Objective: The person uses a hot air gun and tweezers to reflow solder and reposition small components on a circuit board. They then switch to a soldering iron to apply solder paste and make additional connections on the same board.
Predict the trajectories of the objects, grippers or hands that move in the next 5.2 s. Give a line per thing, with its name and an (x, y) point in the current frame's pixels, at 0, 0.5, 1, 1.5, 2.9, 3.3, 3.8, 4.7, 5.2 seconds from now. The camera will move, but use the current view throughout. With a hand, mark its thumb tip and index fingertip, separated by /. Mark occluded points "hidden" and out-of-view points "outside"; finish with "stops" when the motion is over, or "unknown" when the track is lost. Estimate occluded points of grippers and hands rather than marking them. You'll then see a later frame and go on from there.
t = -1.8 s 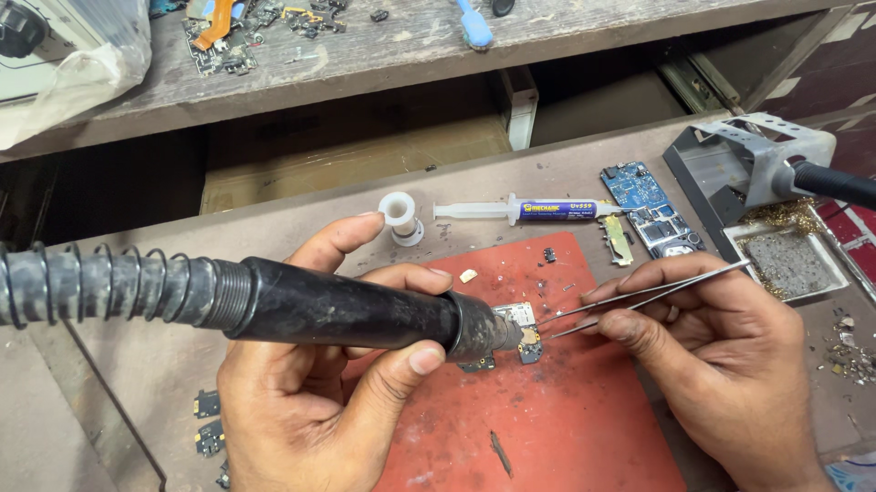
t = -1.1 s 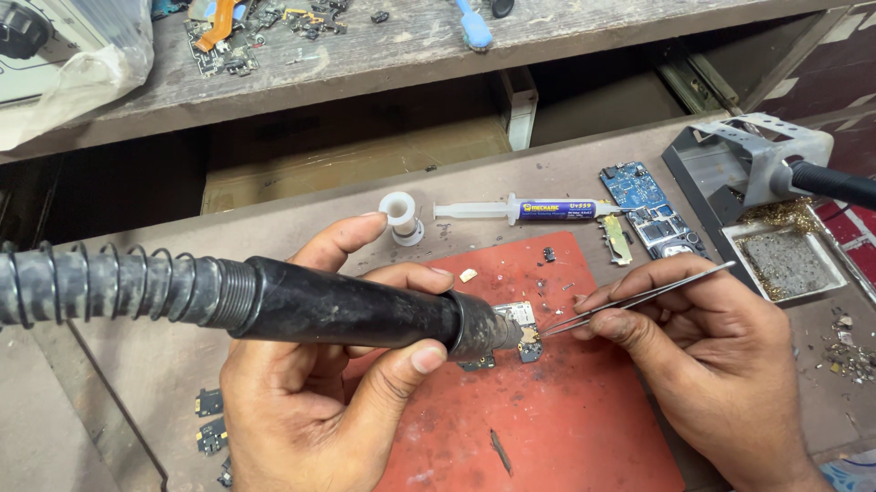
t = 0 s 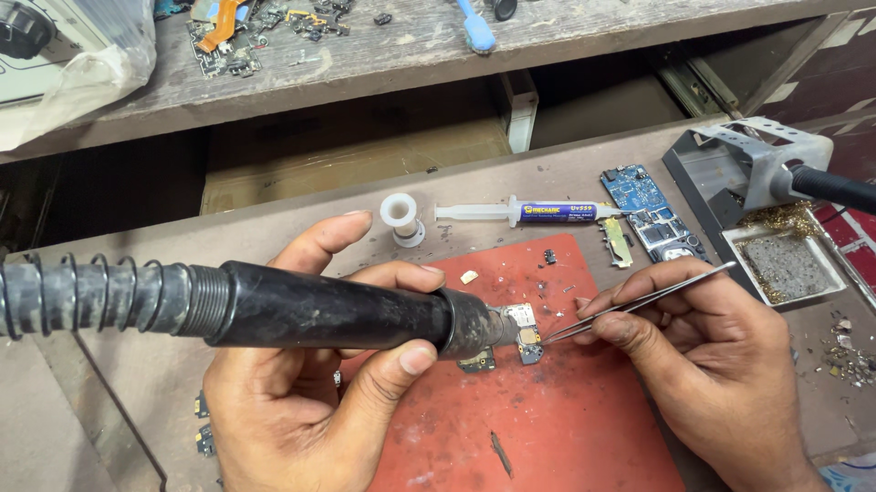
left hand: (425, 341)/(375, 255) (426, 340)/(366, 242) (424, 340)/(371, 248) (427, 341)/(375, 254) (426, 339)/(362, 235) (426, 341)/(370, 246) (425, 340)/(364, 237) (429, 343)/(370, 239) (430, 346)/(383, 260)
right hand: (613, 320)/(620, 296) (616, 313)/(624, 290) (616, 309)/(623, 286) (614, 308)/(620, 284) (615, 313)/(624, 288) (613, 304)/(616, 282) (613, 303)/(619, 283) (606, 312)/(607, 293) (599, 309)/(603, 301)

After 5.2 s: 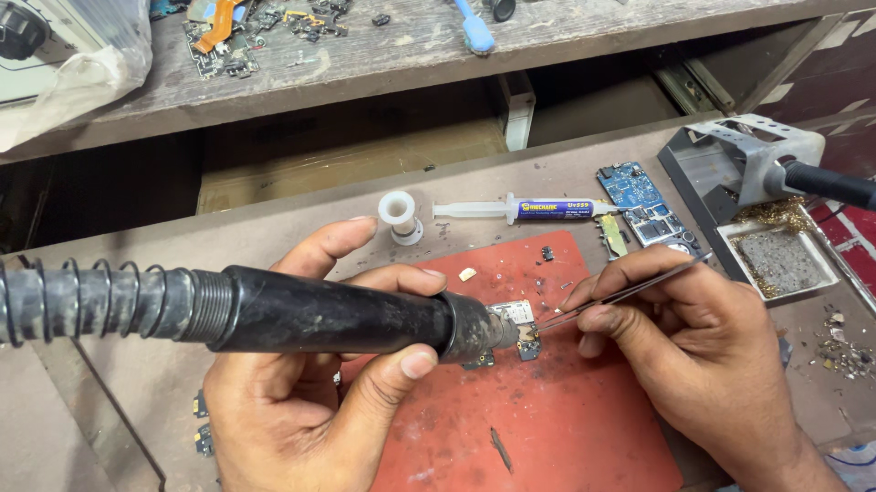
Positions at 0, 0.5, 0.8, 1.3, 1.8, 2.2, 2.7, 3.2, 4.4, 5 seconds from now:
left hand: (426, 345)/(378, 259) (428, 346)/(363, 235) (428, 344)/(365, 241) (428, 345)/(360, 231) (422, 341)/(353, 229) (426, 342)/(363, 236) (427, 343)/(362, 237) (419, 335)/(349, 224) (417, 329)/(347, 221) (421, 336)/(349, 225)

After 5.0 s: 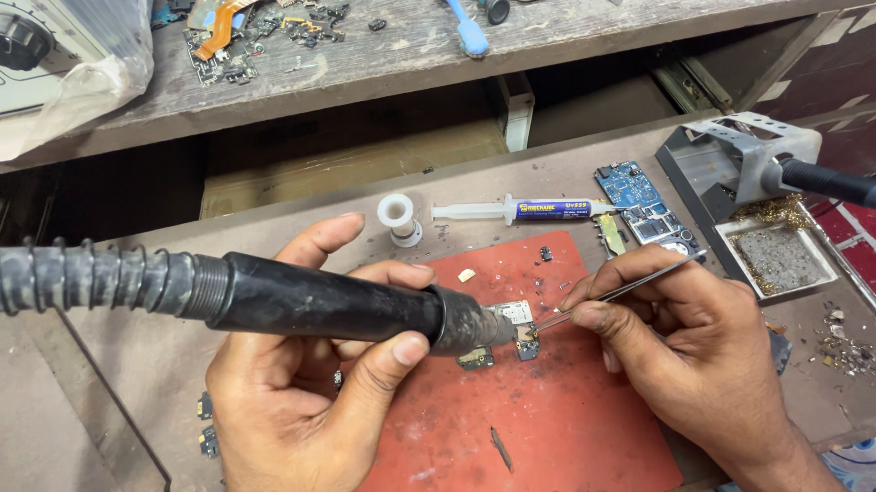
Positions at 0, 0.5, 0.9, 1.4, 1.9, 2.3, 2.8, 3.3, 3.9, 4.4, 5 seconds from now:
black hot air gun: (355, 306) (353, 305) (353, 309) (353, 304) (358, 308) (349, 304) (339, 301) (251, 303) (298, 301) (319, 308) (332, 305)
metal tweezers: (620, 290) (620, 289) (619, 288) (619, 290) (620, 289) (619, 287) (636, 273) (650, 279) (631, 311) (646, 291) (645, 285)
left hand: (418, 335)/(347, 226) (417, 333)/(346, 224) (415, 335)/(345, 230) (415, 335)/(346, 228) (421, 337)/(350, 230) (409, 330)/(336, 223) (405, 326)/(327, 222) (338, 302)/(219, 202) (377, 311)/(276, 210) (395, 321)/(301, 214) (400, 322)/(322, 222)
right hand: (590, 310)/(595, 299) (590, 310)/(593, 300) (591, 311)/(594, 300) (590, 312)/(593, 298) (589, 311)/(594, 300) (589, 309)/(594, 297) (605, 294)/(610, 275) (616, 296)/(625, 274) (591, 324)/(603, 300) (617, 298)/(627, 274) (615, 298)/(626, 269)

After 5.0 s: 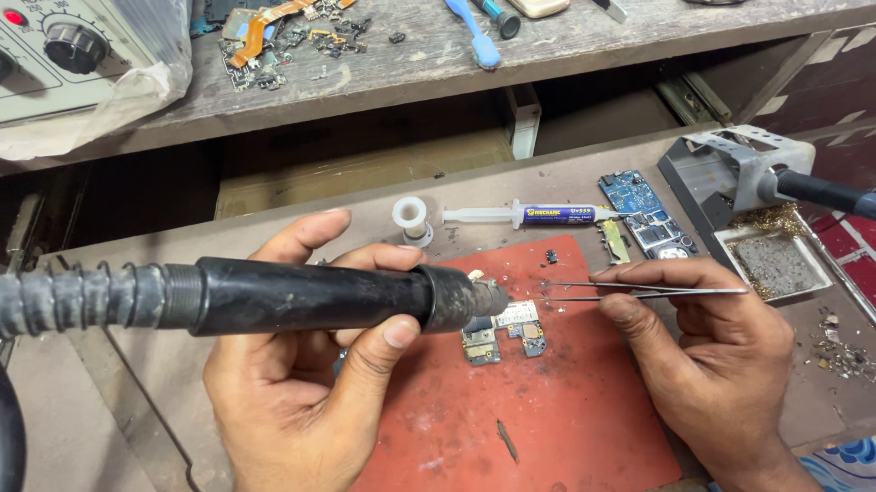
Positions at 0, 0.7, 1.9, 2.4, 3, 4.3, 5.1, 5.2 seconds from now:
black hot air gun: (345, 298) (345, 298) (300, 292) (311, 293) (340, 302) (364, 212) (481, 180) (501, 183)
metal tweezers: (646, 290) (639, 425) (680, 305) (590, 230) (653, 280) (512, 293) stops
small U-shaped circuit board: (501, 329) (501, 329) (524, 356) (409, 347) stops
blue-handled soldering iron: (828, 194) (828, 194) (828, 194) (828, 194) (828, 194) (811, 161) outside outside
left hand: (409, 316)/(337, 219) (405, 312)/(340, 230) (369, 303)/(289, 213) (377, 304)/(300, 214) (405, 320)/(335, 227) (452, 212)/(382, 152) (535, 185)/(473, 138) (553, 183)/(495, 139)
right hand: (617, 301)/(628, 273) (602, 418)/(619, 401) (652, 313)/(670, 299) (574, 246)/(582, 239) (629, 291)/(633, 268) (705, 166)/(740, 117) (871, 180)/(856, 164) (865, 176)/(851, 162)

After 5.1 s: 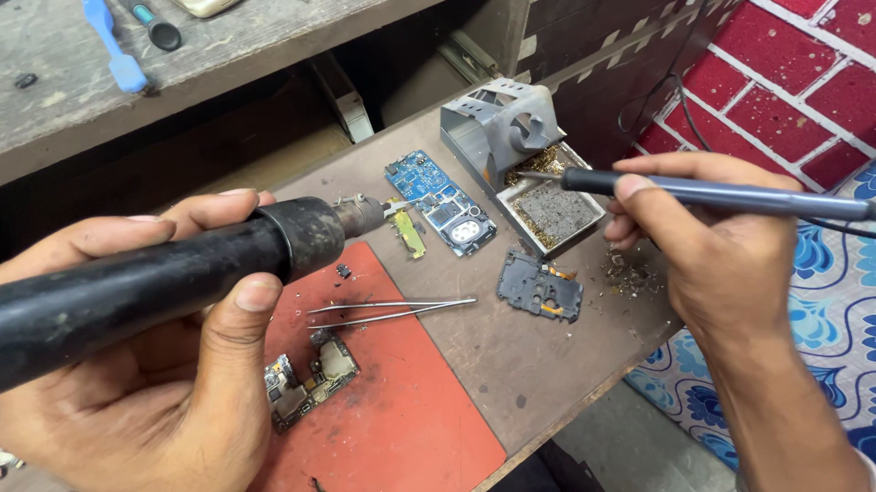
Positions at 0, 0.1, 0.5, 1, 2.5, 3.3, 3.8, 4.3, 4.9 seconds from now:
black hot air gun: (178, 272) (206, 270) (283, 259) (319, 253) (359, 225) (347, 228) (351, 227) (345, 222) (368, 255)
blue-handled soldering iron: (677, 191) (685, 185) (698, 204) (727, 201) (746, 207) (754, 213) (759, 210) (796, 249) (721, 301)
left hand: (264, 258)/(151, 233) (286, 251)/(183, 227) (347, 241)/(263, 203) (387, 240)/(316, 195) (416, 222)/(348, 173) (412, 221)/(347, 177) (416, 219)/(357, 171) (431, 224)/(361, 161) (440, 273)/(382, 211)
right hand: (631, 180)/(622, 165) (629, 175)/(621, 162) (628, 179)/(631, 157) (662, 182)/(651, 180) (681, 192)/(677, 175) (690, 183)/(680, 176) (711, 187)/(694, 186) (827, 234)/(750, 227) (638, 311)/(627, 278)

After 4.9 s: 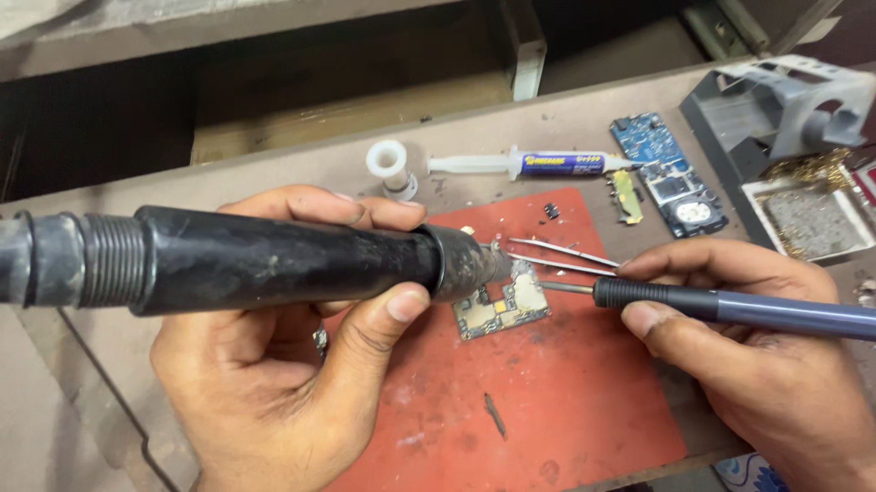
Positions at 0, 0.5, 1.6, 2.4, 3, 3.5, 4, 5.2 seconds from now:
black hot air gun: (322, 261) (251, 301) (142, 401) (114, 418) (122, 431) (124, 431) (99, 432) (106, 427)
blue-handled soldering iron: (732, 307) (684, 316) (581, 369) (562, 365) (560, 369) (555, 367) (543, 379) (543, 354)
left hand: (410, 281)/(338, 209) (351, 315)/(276, 254) (256, 396)/(171, 358) (231, 406)/(141, 372) (238, 419)/(145, 366) (235, 419)/(144, 369) (213, 412)/(124, 381) (215, 409)/(126, 369)
right hand: (638, 314)/(627, 276) (600, 332)/(587, 303) (508, 373)/(506, 343) (495, 375)/(490, 350) (494, 381)/(488, 354) (487, 379)/(485, 353) (470, 393)/(467, 364) (473, 361)/(470, 331)

